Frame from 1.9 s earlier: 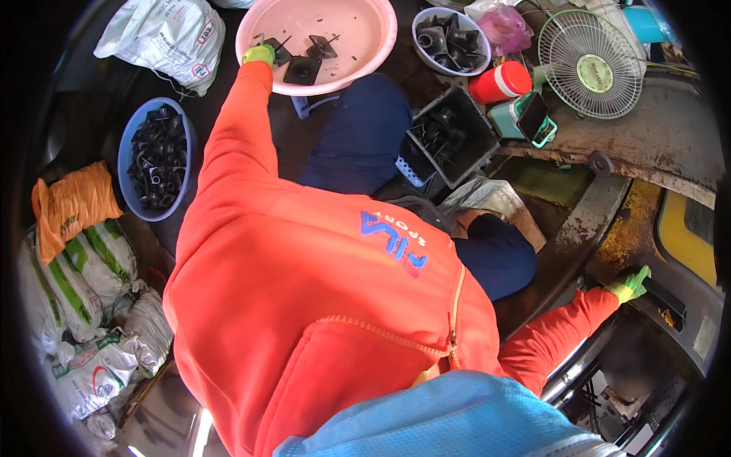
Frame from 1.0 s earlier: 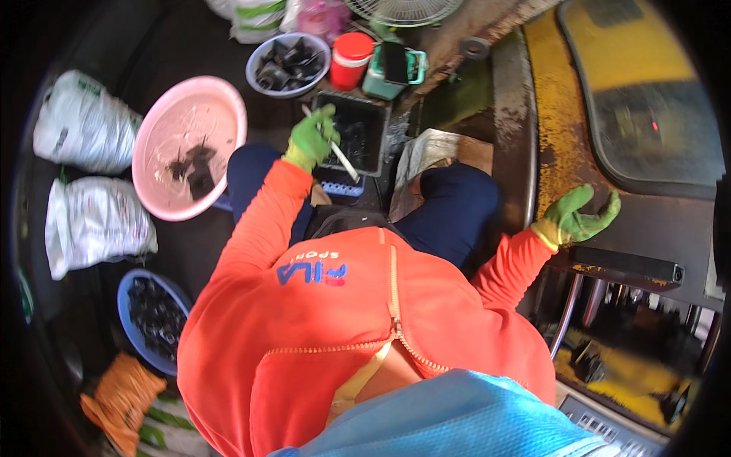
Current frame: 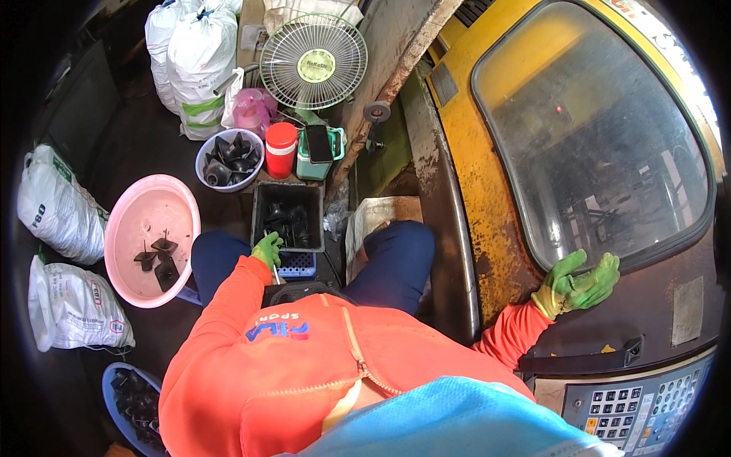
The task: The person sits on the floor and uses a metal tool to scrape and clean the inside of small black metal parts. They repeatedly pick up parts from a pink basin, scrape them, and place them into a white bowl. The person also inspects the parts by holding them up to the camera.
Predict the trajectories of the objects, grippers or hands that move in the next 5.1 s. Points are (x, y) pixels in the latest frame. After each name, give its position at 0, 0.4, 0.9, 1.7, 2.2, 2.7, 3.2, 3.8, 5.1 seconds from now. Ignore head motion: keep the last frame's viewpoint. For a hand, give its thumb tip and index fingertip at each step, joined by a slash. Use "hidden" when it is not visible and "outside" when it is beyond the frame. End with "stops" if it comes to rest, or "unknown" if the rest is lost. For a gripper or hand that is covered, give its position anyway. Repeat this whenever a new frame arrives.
L-shaped metal rod tool: (273, 260) (269, 263) (269, 261) (264, 262) (263, 264) (262, 264) (266, 250) hidden (294, 219)
left hand: (275, 232)/(281, 240) (272, 237)/(272, 244) (271, 239)/(269, 246) (271, 242)/(268, 248) (268, 240)/(267, 248) (267, 241)/(265, 248) (267, 230)/(274, 228) (271, 207)/(270, 208) (279, 242)/(265, 221)
right hand: (590, 251)/(611, 253) (589, 253)/(607, 253) (589, 257)/(606, 252) (584, 257)/(594, 248) (583, 259)/(594, 249) (586, 259)/(592, 249) (541, 265)/(561, 251) (327, 226)/(317, 229) (302, 239)/(301, 242)

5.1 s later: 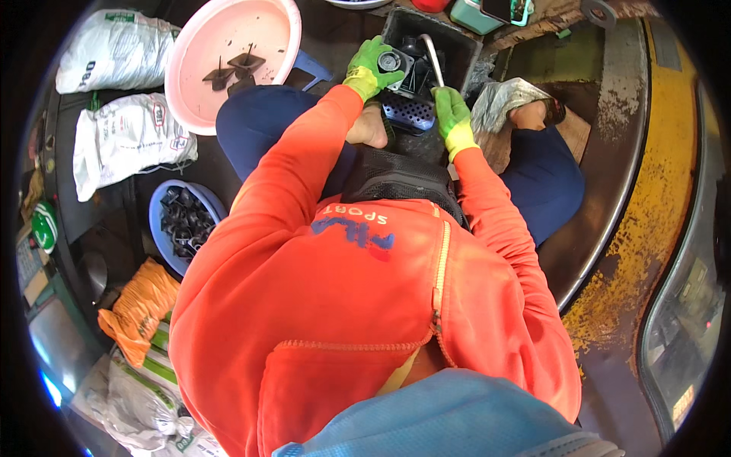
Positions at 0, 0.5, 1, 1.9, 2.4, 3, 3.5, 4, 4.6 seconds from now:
L-shaped metal rod tool: (434, 62) (437, 44) (401, 84) (448, 87) (483, 87) (512, 89) (488, 92) (459, 104) (544, 99)
black square-flanged horn part: (393, 65) (392, 67) (393, 67) (427, 58) (430, 67) (429, 63) (433, 67) (433, 70) (430, 65)
left hand: (402, 79)/(392, 49) (396, 80)/(384, 50) (393, 81)/(385, 50) (431, 56)/(437, 42) (455, 82)/(459, 54) (459, 79)/(451, 51) (456, 81)/(449, 49) (465, 86)/(468, 69) (459, 80)/(457, 53)
right hand: (436, 90)/(433, 91) (428, 92)/(427, 87) (416, 100)/(421, 103) (471, 129)/(475, 112) (486, 143)/(487, 126) (493, 158)/(492, 140) (485, 157)/(483, 139) (475, 153)/(477, 140) (503, 163)/(502, 140)

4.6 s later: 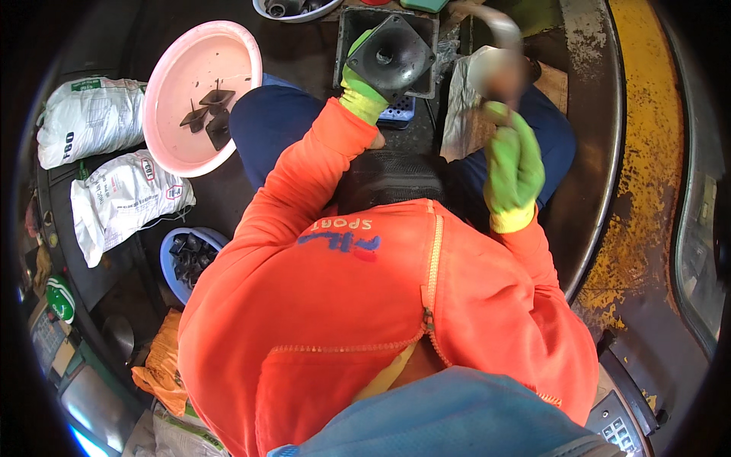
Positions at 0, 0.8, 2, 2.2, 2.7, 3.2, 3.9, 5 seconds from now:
L-shaped metal rod tool: (509, 55) (435, 82) (433, 89) (438, 80) (446, 79) (436, 83) (538, 87) (463, 60)
black square-flanged horn part: (389, 56) (402, 64) (407, 73) (391, 59) (398, 66) (405, 66) (393, 62) (359, 41)
left hand: (423, 63)/(413, 37) (427, 71)/(425, 48) (426, 79)/(423, 48) (427, 69)/(424, 54) (431, 96)/(432, 57) (398, 43)/(414, 38) (418, 64)/(418, 44) (378, 40)/(369, 23)
right hand: (487, 131)/(480, 109) (460, 135)/(457, 118) (460, 138)/(459, 121) (463, 133)/(463, 117) (468, 136)/(467, 121) (460, 134)/(452, 123) (490, 139)/(489, 114) (475, 120)/(465, 108)

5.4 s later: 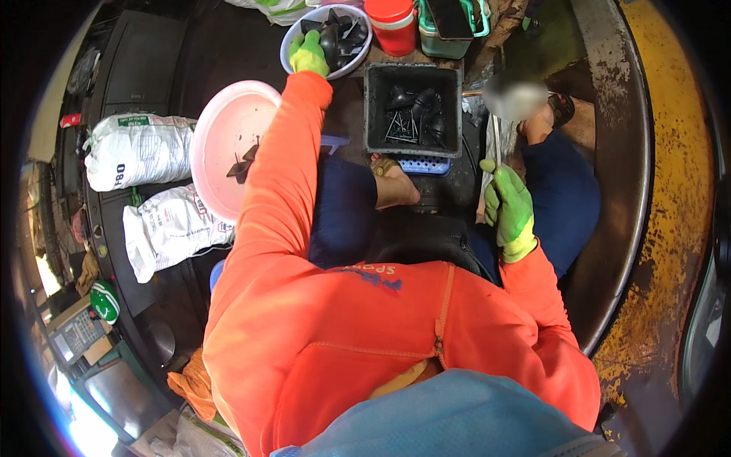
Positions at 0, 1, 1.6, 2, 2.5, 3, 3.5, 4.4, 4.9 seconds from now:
L-shaped metal rod tool: (497, 131) (499, 123) (439, 97) (398, 139) (399, 136) (433, 131) (469, 140) (561, 176) (515, 174)
black square-flanged horn part: (400, 101) (422, 98) (393, 142) (373, 138) (373, 139) (353, 140) (372, 207) (391, 235) (397, 226)
left hand: (315, 33)/(310, 34) (429, 116)/(420, 114) (422, 139)/(411, 104) (399, 140)/(384, 114) (402, 140)/(386, 113) (403, 112)/(398, 91) (430, 154)/(425, 120) (439, 150)/(430, 118) (438, 149)/(431, 121)
right hand: (500, 171)/(481, 168) (493, 159)/(480, 160) (430, 127)/(426, 125) (415, 155)/(422, 157) (418, 155)/(425, 155) (459, 176)/(454, 164) (487, 211)/(487, 187) (500, 248)/(493, 222) (496, 247)/(489, 224)

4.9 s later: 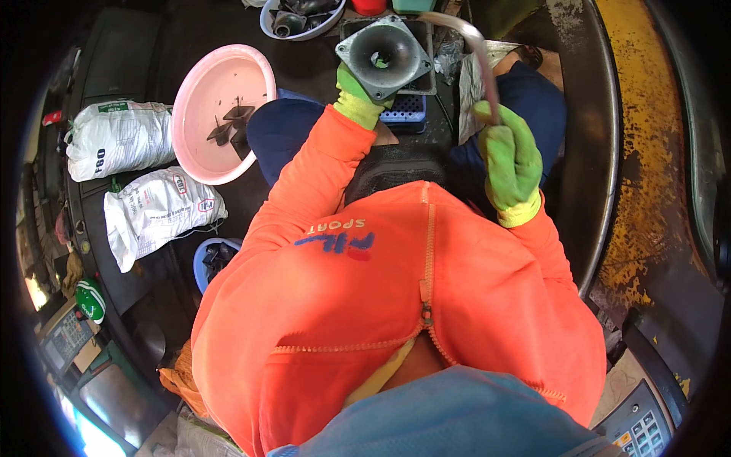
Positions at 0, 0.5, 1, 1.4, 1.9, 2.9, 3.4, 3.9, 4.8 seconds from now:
L-shaped metal rod tool: (483, 59) (425, 86) (434, 77) (463, 69) (431, 88) (436, 94) (556, 83) (425, 91) (446, 68)
black square-flanged horn part: (383, 57) (392, 67) (401, 65) (402, 68) (401, 72) (415, 74) (400, 66) (402, 66) (395, 61)
left hand: (413, 64)/(404, 38) (424, 67)/(418, 37) (419, 58)/(419, 45) (394, 41)/(409, 34) (418, 61)/(415, 38) (435, 80)/(433, 51) (429, 61)/(426, 47) (432, 59)/(426, 42) (420, 51)/(420, 39)
right hand: (480, 127)/(469, 110) (465, 129)/(459, 111) (459, 120)/(452, 111) (482, 132)/(479, 111) (460, 128)/(455, 117) (467, 133)/(463, 119) (500, 138)/(494, 112) (461, 128)/(449, 117) (467, 124)/(458, 109)

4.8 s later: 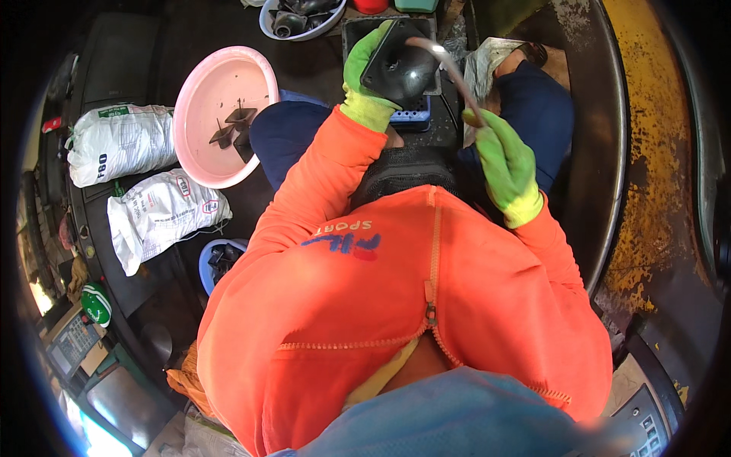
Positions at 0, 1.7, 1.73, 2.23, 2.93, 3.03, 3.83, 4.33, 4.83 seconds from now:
L-shaped metal rod tool: (453, 71) (456, 68) (456, 68) (484, 65) (461, 56) (439, 47) (502, 47) (442, 51) (381, 74)
black square-flanged horn part: (401, 64) outside outside outside hidden hidden hidden hidden hidden
black square-flanged horn part: hidden (385, 30) (385, 30) (390, 30) (398, 29) (410, 40) (387, 67) (389, 61) (359, 83)
left hand: (426, 54)/(426, 41) outside outside (380, 38)/(375, 36) (395, 55)/(394, 48) (405, 68)/(406, 59) (390, 78)/(391, 70) (398, 76)/(397, 73) (346, 86)/(348, 91)
right hand: (475, 128)/(465, 113) (469, 101)/(454, 101) (469, 102)/(454, 101) (491, 98)/(470, 99) (457, 74)/(446, 80) (444, 55)/(437, 59) (497, 74)/(478, 71) (458, 80)/(439, 87) (397, 93)/(396, 102)

